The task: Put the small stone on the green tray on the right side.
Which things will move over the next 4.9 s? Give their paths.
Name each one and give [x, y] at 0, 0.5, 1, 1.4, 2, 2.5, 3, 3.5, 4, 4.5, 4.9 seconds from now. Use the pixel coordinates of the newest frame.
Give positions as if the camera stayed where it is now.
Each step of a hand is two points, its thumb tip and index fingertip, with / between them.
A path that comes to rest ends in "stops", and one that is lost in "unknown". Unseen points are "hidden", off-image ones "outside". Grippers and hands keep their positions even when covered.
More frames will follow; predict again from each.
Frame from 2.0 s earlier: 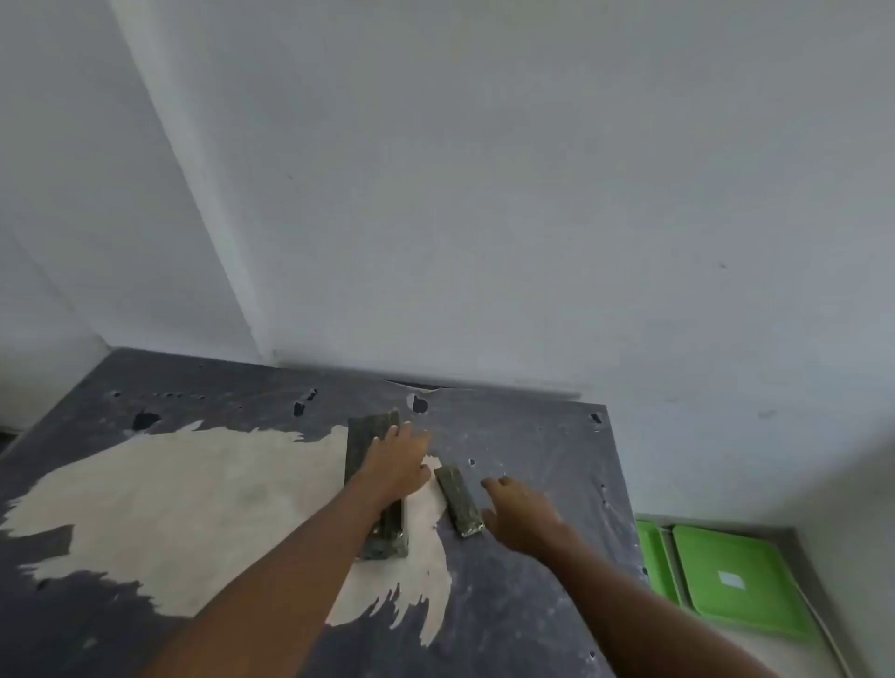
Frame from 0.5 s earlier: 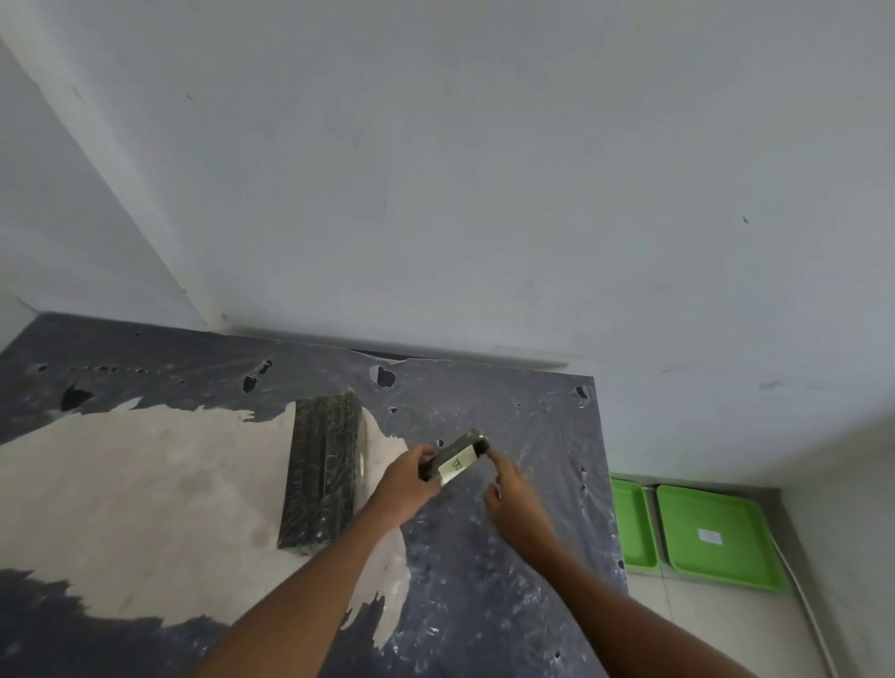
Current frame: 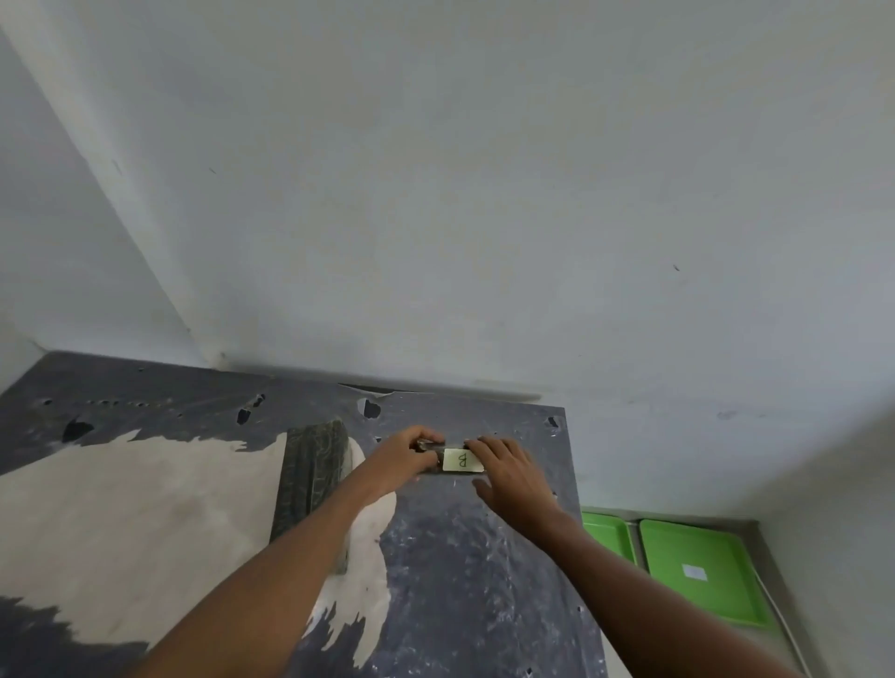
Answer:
small dark wrapped stone labeled B: [454, 459] [479, 435] [474, 447] [497, 444] [652, 503] [810, 579] outside outside [894, 625] [727, 593] [700, 573]
left hand: [433, 457]/[442, 442] [466, 433]/[456, 421] [485, 428]/[482, 409] [489, 440]/[487, 426] [644, 506]/[634, 485] [817, 586]/[796, 558] outside outside [851, 643]/[839, 620] [697, 600]/[696, 583] [671, 581]/[671, 562]
right hand: [475, 479]/[468, 440] [478, 463]/[492, 433] [501, 450]/[494, 416] [511, 470]/[515, 433] [684, 526]/[672, 493] [852, 615]/[838, 566] outside outside outside [747, 606]/[737, 586] [716, 581]/[708, 567]

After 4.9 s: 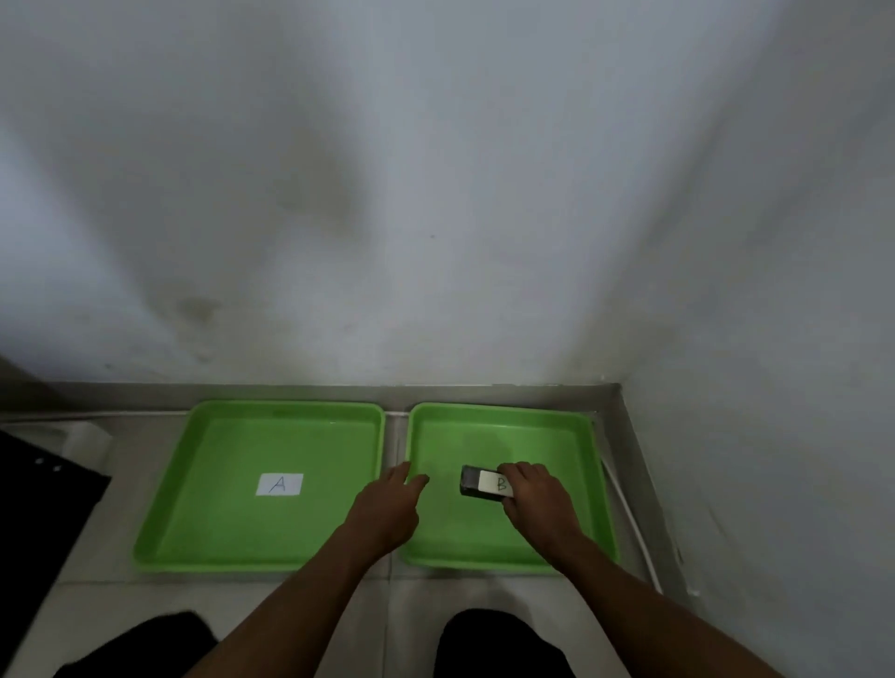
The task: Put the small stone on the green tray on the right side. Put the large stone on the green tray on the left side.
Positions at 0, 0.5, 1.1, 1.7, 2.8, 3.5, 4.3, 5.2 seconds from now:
small dark wrapped stone labeled B: [491, 484] [460, 447] [465, 437] stops
left hand: [402, 507]/[421, 468] [405, 500]/[405, 449] [386, 490]/[397, 443] [311, 511]/[343, 369] unknown
right hand: [507, 497]/[501, 470] [474, 448]/[468, 426] [486, 463]/[483, 431] [582, 437]/[562, 350] unknown

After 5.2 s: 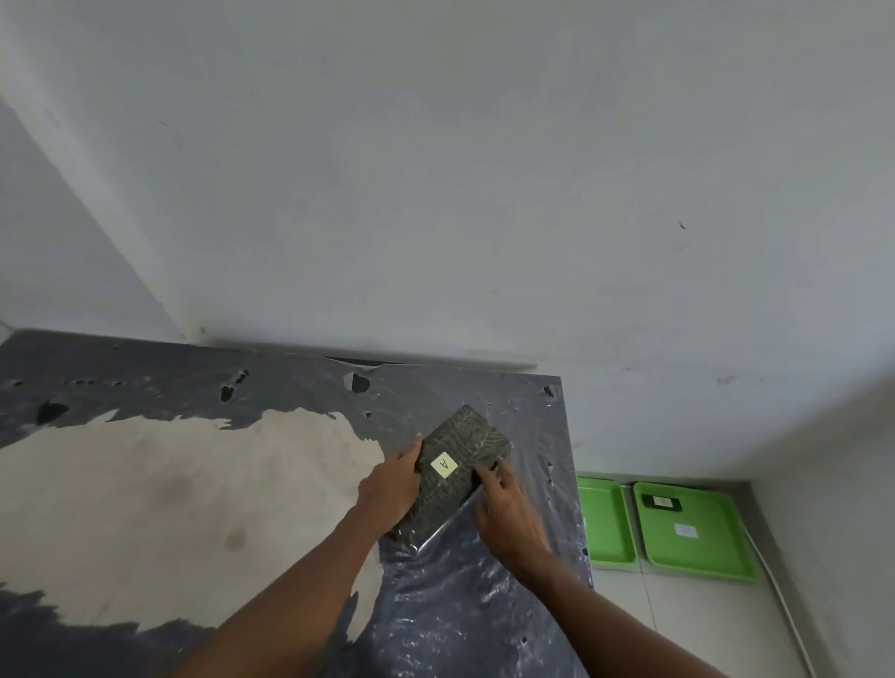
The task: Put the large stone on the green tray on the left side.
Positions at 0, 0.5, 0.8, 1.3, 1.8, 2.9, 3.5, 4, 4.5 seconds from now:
large dark wrapped stone labeled A: [447, 477] [456, 485] [460, 478] [460, 505] [506, 516] [734, 639] [748, 578] [612, 517] [578, 500]
left hand: [412, 469]/[416, 430] [433, 498]/[428, 487] [423, 454]/[423, 445] [429, 564]/[452, 463] [490, 573]/[485, 468] outside/[721, 611] [756, 631]/[728, 536] [616, 547]/[611, 494] [581, 528]/[579, 481]
right hand: [481, 499]/[479, 466] [451, 481]/[463, 451] [428, 540]/[468, 465] [486, 552]/[476, 464] [553, 575]/[554, 472] outside/[816, 616] [831, 621]/[831, 541] [679, 543]/[684, 518] [636, 544]/[640, 522]

